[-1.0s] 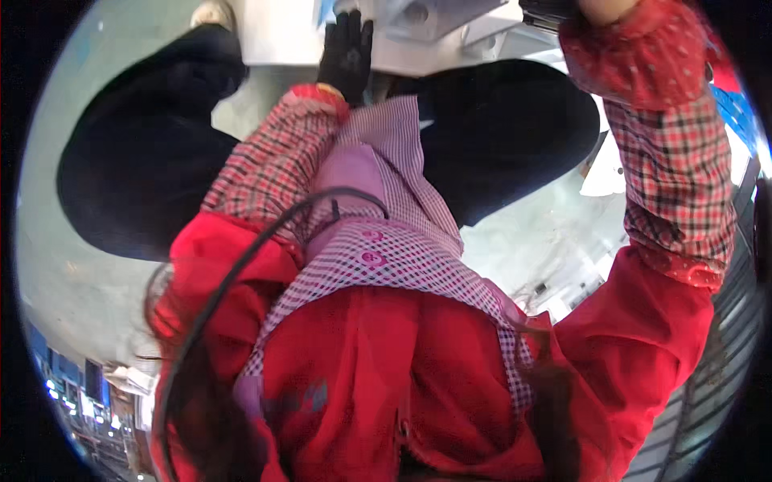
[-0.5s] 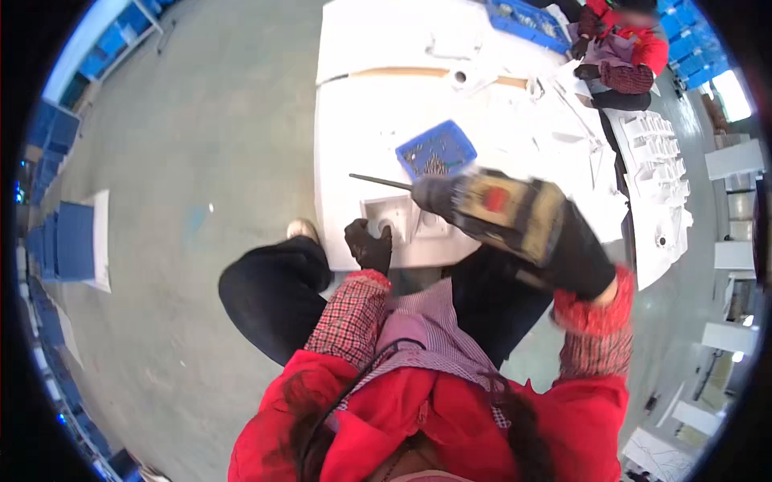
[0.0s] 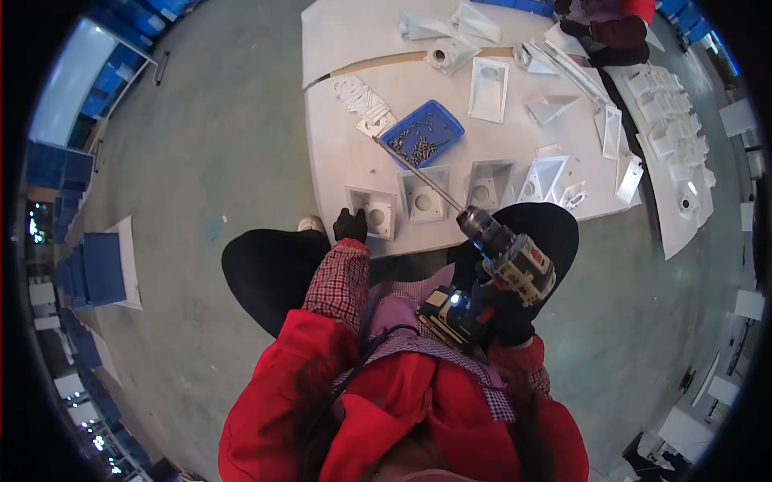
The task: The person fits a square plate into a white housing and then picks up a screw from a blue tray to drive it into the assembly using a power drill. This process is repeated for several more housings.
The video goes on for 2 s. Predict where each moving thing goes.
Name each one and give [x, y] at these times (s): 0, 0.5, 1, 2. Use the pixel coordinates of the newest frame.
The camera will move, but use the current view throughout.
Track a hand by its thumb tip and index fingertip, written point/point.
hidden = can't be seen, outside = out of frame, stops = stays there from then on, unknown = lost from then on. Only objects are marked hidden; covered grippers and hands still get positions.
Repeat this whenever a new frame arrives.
cordless power drill: [504, 263] [490, 256] [481, 260] [471, 259]
white wedge-shaped housing: [373, 212] [335, 202] [308, 133] [347, 35]
left hand: [360, 212]/[348, 216] [333, 216]/[329, 206] [318, 162]/[331, 150] [325, 42]/[325, 32]
right hand: [480, 289]/[483, 270] [470, 285]/[466, 263] [460, 287]/[454, 265] [456, 264]/[452, 257]

